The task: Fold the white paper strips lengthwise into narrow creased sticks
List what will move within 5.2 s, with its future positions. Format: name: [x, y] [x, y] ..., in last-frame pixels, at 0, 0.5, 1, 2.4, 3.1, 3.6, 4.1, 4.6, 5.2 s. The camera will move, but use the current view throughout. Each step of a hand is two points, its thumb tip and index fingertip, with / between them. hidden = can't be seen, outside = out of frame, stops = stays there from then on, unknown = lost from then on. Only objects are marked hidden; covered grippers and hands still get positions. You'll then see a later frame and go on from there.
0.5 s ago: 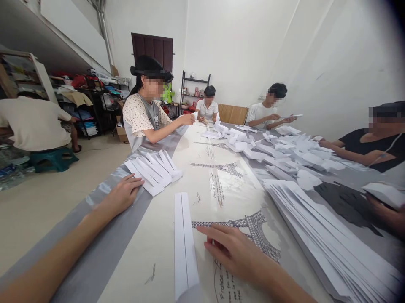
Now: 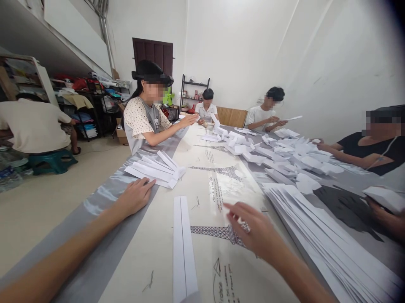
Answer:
white paper strip: [325, 236] [324, 233] [306, 227] [189, 228] [187, 234] [189, 233] [190, 235] [183, 217] [188, 214]
left hand: [149, 188]/[156, 181] [152, 189]/[155, 182] [161, 193]/[165, 184] [184, 215]/[178, 233] [164, 191]/[164, 199] [163, 191]/[165, 190] [183, 211]/[181, 224] [170, 198]/[166, 204] [179, 210]/[176, 229]
right hand: [232, 216]/[221, 208] [298, 208]/[298, 207] [283, 191]/[283, 187] [210, 242]/[217, 257] [209, 242]/[216, 257] [210, 239]/[210, 248] [209, 242]/[198, 219] [213, 232]/[206, 220] [231, 208]/[220, 214]

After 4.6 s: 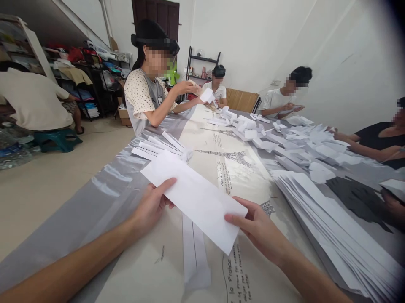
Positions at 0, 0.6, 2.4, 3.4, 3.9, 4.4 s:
white paper strip: [193, 198] [197, 196] [206, 230] [220, 220] [207, 221] [210, 223]
left hand: [178, 179]/[174, 184] [188, 191]/[185, 209] [201, 211]/[202, 214] [200, 195]/[208, 192] [195, 190]/[190, 198] [199, 200]/[199, 205]
right hand: [225, 214]/[216, 202] [243, 191]/[228, 197] [229, 206]/[221, 188] [216, 240]/[204, 212] [215, 234]/[204, 216] [218, 227]/[206, 208]

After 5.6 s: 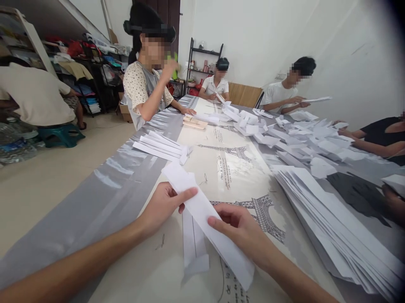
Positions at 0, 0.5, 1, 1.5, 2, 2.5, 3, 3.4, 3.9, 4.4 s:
white paper strip: [205, 217] [209, 217] [211, 218] [213, 226] [216, 226] [217, 225] [216, 224] [206, 212] [206, 211] [203, 215]
left hand: [198, 189]/[184, 206] [195, 185]/[198, 199] [188, 179]/[204, 183] [204, 195]/[205, 208] [196, 187]/[199, 193] [191, 181]/[196, 186] [191, 180]/[196, 187] [178, 167]/[179, 179] [178, 170]/[175, 179] [173, 182]/[165, 186]
right hand: [208, 219]/[206, 222] [211, 222]/[216, 225] [212, 220]/[210, 221] [209, 215]/[209, 223] [209, 216]/[220, 227] [210, 217]/[219, 225] [210, 216]/[217, 225] [213, 218]/[218, 228] [211, 219]/[218, 225] [212, 225]/[210, 218]

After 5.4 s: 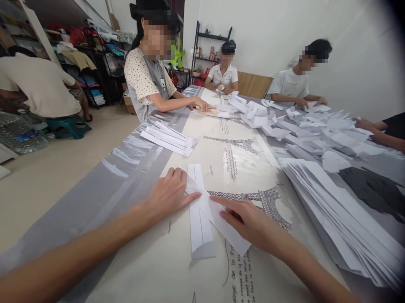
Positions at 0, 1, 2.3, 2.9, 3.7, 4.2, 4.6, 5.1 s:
white paper strip: [210, 208] [209, 207] [209, 205] [202, 200] [200, 200] [199, 199] stops
left hand: [198, 192]/[183, 182] [200, 197]/[184, 183] [201, 197]/[184, 183] [200, 196]/[185, 174] [198, 196]/[186, 174] [193, 193]/[186, 177] [192, 193]/[191, 178] [193, 192]/[189, 173]
right hand: [225, 211]/[211, 200] [230, 219]/[212, 213] [230, 217]/[213, 222] [217, 204]/[199, 193] [221, 206]/[198, 198] [222, 206]/[200, 200] [223, 206]/[201, 201] [222, 206]/[198, 198]

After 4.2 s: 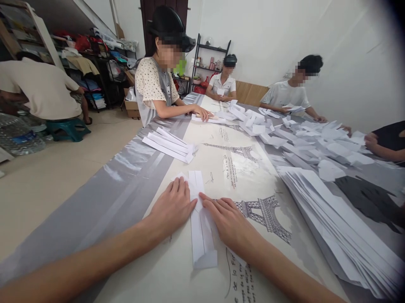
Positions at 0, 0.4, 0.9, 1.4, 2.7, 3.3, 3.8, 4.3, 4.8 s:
white paper strip: [201, 206] [201, 206] [198, 204] [208, 212] [199, 207] [213, 215] [219, 209] [222, 195] [227, 210]
left hand: [194, 200]/[187, 183] [194, 200]/[193, 185] [195, 199]/[190, 180] [194, 198]/[191, 181] [195, 199]/[189, 178] [196, 200]/[186, 175] [194, 206]/[198, 181] [195, 197]/[193, 198] [226, 243]/[231, 222]
right hand: [223, 213]/[202, 207] [224, 213]/[203, 208] [224, 214]/[200, 205] [235, 231]/[215, 223] [208, 200]/[197, 192] [237, 249]/[230, 228] [257, 234]/[243, 217] [258, 196]/[249, 198] [231, 188]/[233, 173]

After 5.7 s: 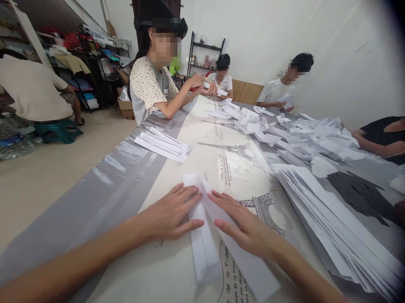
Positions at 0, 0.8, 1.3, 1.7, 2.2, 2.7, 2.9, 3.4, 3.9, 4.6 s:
white paper strip: [227, 231] [217, 233] [219, 232] [215, 232] [213, 230] [212, 231] [211, 229] [211, 230] [212, 230] [216, 227]
left hand: [204, 226]/[207, 197] [205, 224]/[200, 207] [201, 210]/[204, 197] [201, 210]/[202, 193] [199, 211]/[198, 200] [200, 212]/[196, 201] [199, 212]/[195, 202] [199, 212]/[197, 198] [199, 213]/[197, 202] [195, 205]/[194, 190]
right hand: [216, 223]/[209, 196] [210, 241]/[204, 204] [214, 233]/[207, 202] [208, 239]/[202, 206] [222, 231]/[201, 206] [223, 235]/[203, 207] [223, 234]/[205, 207] [221, 234]/[207, 207] [220, 231]/[206, 206] [219, 235]/[203, 221]

